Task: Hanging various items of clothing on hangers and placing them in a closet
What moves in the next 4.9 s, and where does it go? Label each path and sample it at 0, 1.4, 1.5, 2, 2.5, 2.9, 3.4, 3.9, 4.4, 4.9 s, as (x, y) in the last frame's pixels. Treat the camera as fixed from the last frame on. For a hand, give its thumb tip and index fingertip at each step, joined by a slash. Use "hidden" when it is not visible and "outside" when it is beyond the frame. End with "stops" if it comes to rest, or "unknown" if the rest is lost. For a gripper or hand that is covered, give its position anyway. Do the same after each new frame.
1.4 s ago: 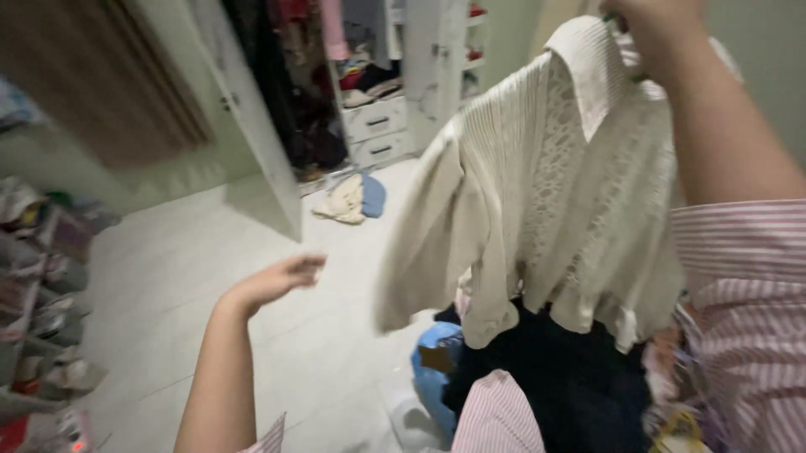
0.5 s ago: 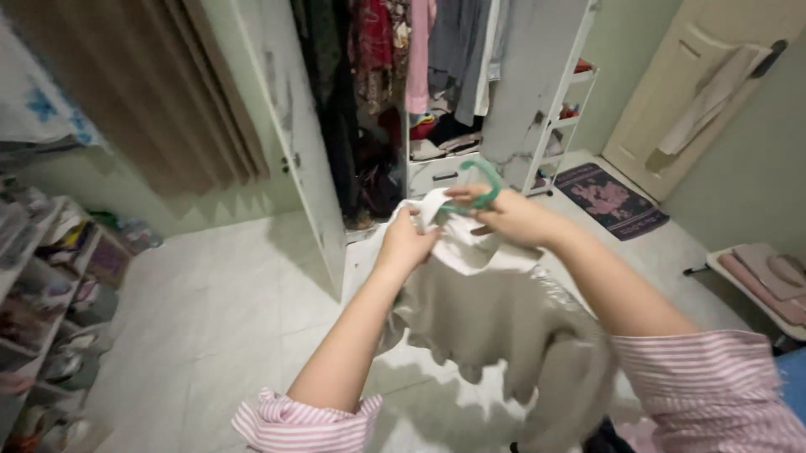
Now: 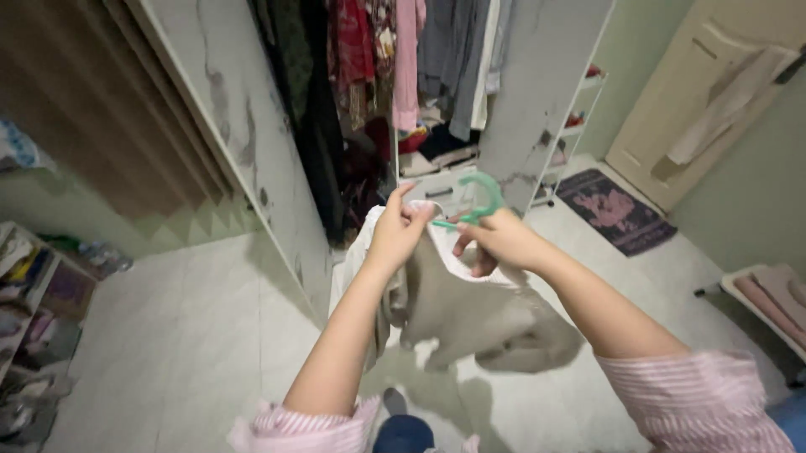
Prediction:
white lace blouse: (460, 302) (346, 41) (337, 41) outside outside outside outside outside (333, 35) hidden
green plastic hanger: (461, 219) outside outside outside outside outside outside hidden hidden hidden
red patterned garment: (350, 44) (350, 44) (350, 44) outside outside outside outside outside outside hidden
brown batik garment: (382, 57) (382, 57) (382, 57) outside outside outside outside outside outside outside
left hand: (422, 211)/(410, 190) (322, 35)/(316, 44) (313, 16)/(307, 27) outside outside outside outside (347, 22)/outside (354, 152)/(349, 147) unknown
right hand: (455, 231)/(449, 245) outside outside outside outside outside outside (359, 23)/(357, 16) (397, 126)/(387, 114) (547, 213)/(549, 182)

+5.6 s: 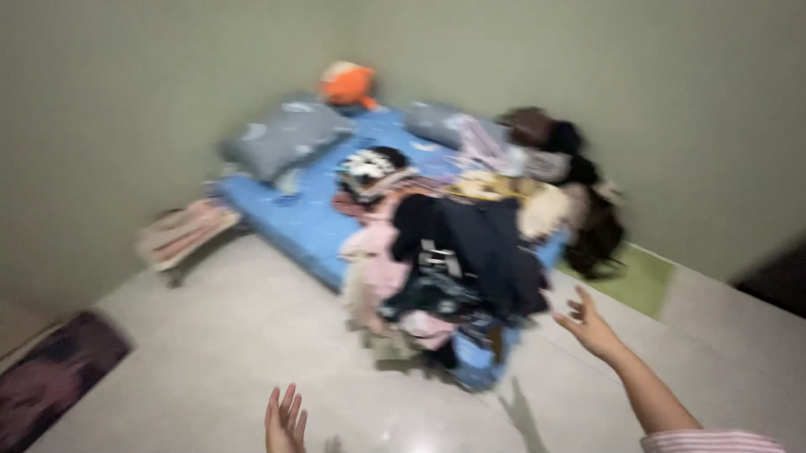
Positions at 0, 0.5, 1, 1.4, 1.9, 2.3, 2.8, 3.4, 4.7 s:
navy button-up shirt: (491, 252) (491, 252) (489, 233) (480, 238) (493, 207) (516, 159) (531, 138) (561, 102) (603, 132)
left hand: (270, 399)/(277, 392) (410, 287)/(411, 288) (485, 239)/(477, 243) (491, 263)/(467, 267) (476, 213)/(476, 218) (516, 138)/(492, 159) (559, 140)/(530, 158) (541, 108)/(531, 98) (573, 110)/(553, 119)
right hand: (556, 313)/(578, 285) (608, 298)/(616, 280) (624, 221)/(628, 214) (586, 202)/(581, 206) (513, 177)/(507, 178) (517, 158)/(510, 169) (541, 121)/(531, 129) (535, 61)/(526, 49) (574, 79)/(562, 85)

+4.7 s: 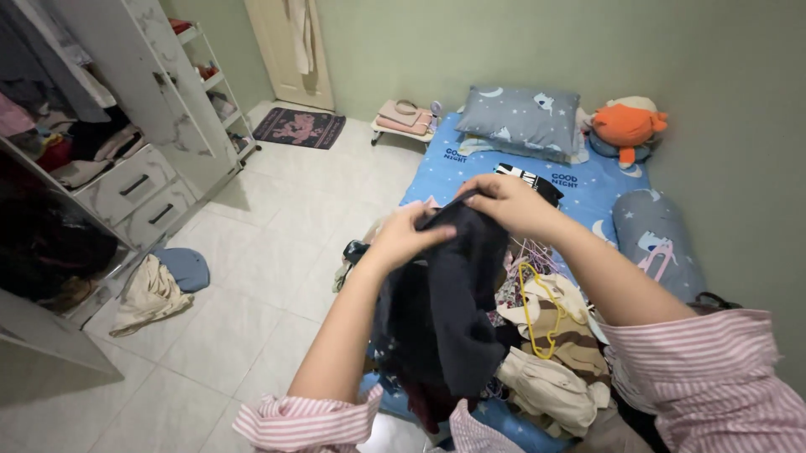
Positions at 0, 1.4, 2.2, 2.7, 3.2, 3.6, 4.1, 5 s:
navy button-up shirt: (453, 296) (481, 321) hidden hidden (488, 299) (494, 292) (496, 289) (413, 211)
thin pink hanger: hidden (510, 255) (510, 255) (508, 265) (526, 247) (526, 252) (496, 296) (443, 163)
left hand: (451, 235)/(442, 226) (434, 269)/(430, 273) unknown
right hand: (468, 200)/(456, 194) (551, 290)/(553, 287) (528, 291)/(532, 285) (519, 265)/(526, 259) (537, 247)/(540, 239) (548, 241)/(538, 242) (499, 280)/(494, 287) (427, 149)/(424, 154)

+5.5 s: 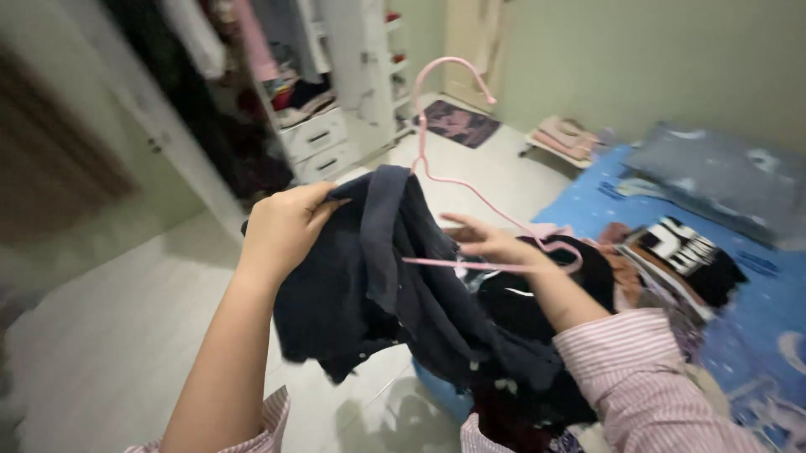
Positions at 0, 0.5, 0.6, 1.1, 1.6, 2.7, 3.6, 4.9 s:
navy button-up shirt: (378, 283) (274, 304) (260, 289) (268, 192) (294, 113) (348, 95) (403, 131) (460, 277)
thin pink hanger: (435, 208) (299, 226) (285, 213) (263, 111) (294, 59) (440, 65) (413, 84) (474, 252)
left hand: (335, 200)/(336, 191) (204, 247)/(205, 247) (191, 240)/(192, 244) (192, 121)/(196, 125) (247, 81)/(251, 78) (288, 79)/(293, 75) (363, 152)/(360, 156) (445, 288)/(454, 284)
right hand: (458, 246)/(441, 217) (365, 180)/(361, 173) (348, 163)/(343, 157) (301, 110)/(303, 110) (298, 47)/(295, 41) (447, 67)/(449, 66) (426, 81)/(426, 82) (489, 250)/(489, 251)

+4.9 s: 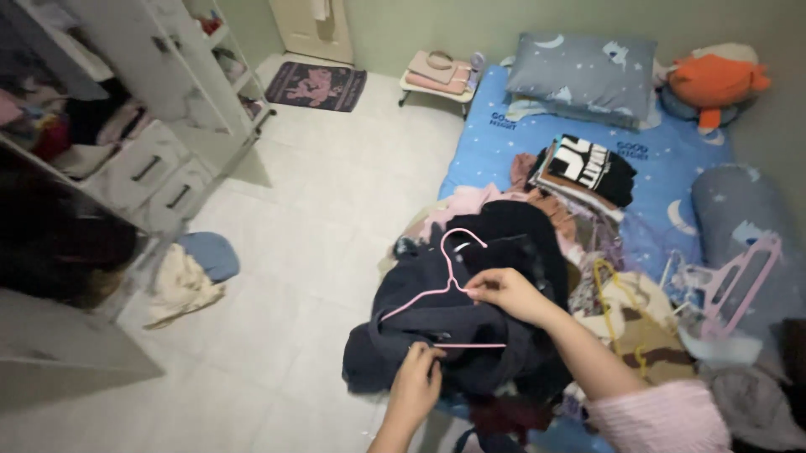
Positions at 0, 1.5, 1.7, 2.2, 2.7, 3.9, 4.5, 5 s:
navy button-up shirt: (447, 340) (478, 301) (494, 297) (492, 298) (486, 302) (492, 298) (486, 304) (487, 307)
thin pink hanger: (451, 302) (504, 245) stops
left hand: (435, 360)/(443, 350) (465, 298)/(456, 299) (476, 294)/(470, 294) (484, 293)/(480, 292) (480, 300)/(478, 299) (481, 295)/(481, 296) (475, 310)/(474, 311) (473, 316)/(473, 317)
right hand: (467, 293)/(464, 290) (524, 289)/(528, 290) (499, 290)/(507, 282) (489, 295)/(501, 287) (485, 304)/(495, 294) (490, 297)/(490, 297) (494, 302)/(491, 304) (493, 304)/(490, 307)

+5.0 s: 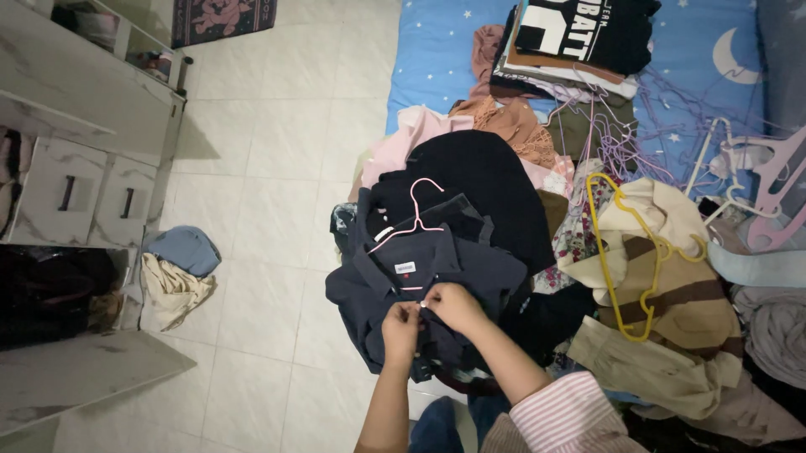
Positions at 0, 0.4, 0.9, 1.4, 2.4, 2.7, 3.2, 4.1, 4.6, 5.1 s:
navy button-up shirt: (426, 296) (424, 302) (365, 333) outside outside outside outside outside outside outside
thin pink hanger: (418, 233) (418, 229) (297, 281) outside outside outside outside outside outside outside
left hand: (414, 307)/(416, 306) (372, 283)/(370, 288) (280, 291)/(274, 298) outside outside (82, 406)/(88, 408) outside outside outside outside
right hand: (427, 297)/(426, 298) (414, 226)/(423, 210) (288, 273)/(304, 273) outside outside outside outside outside outside outside

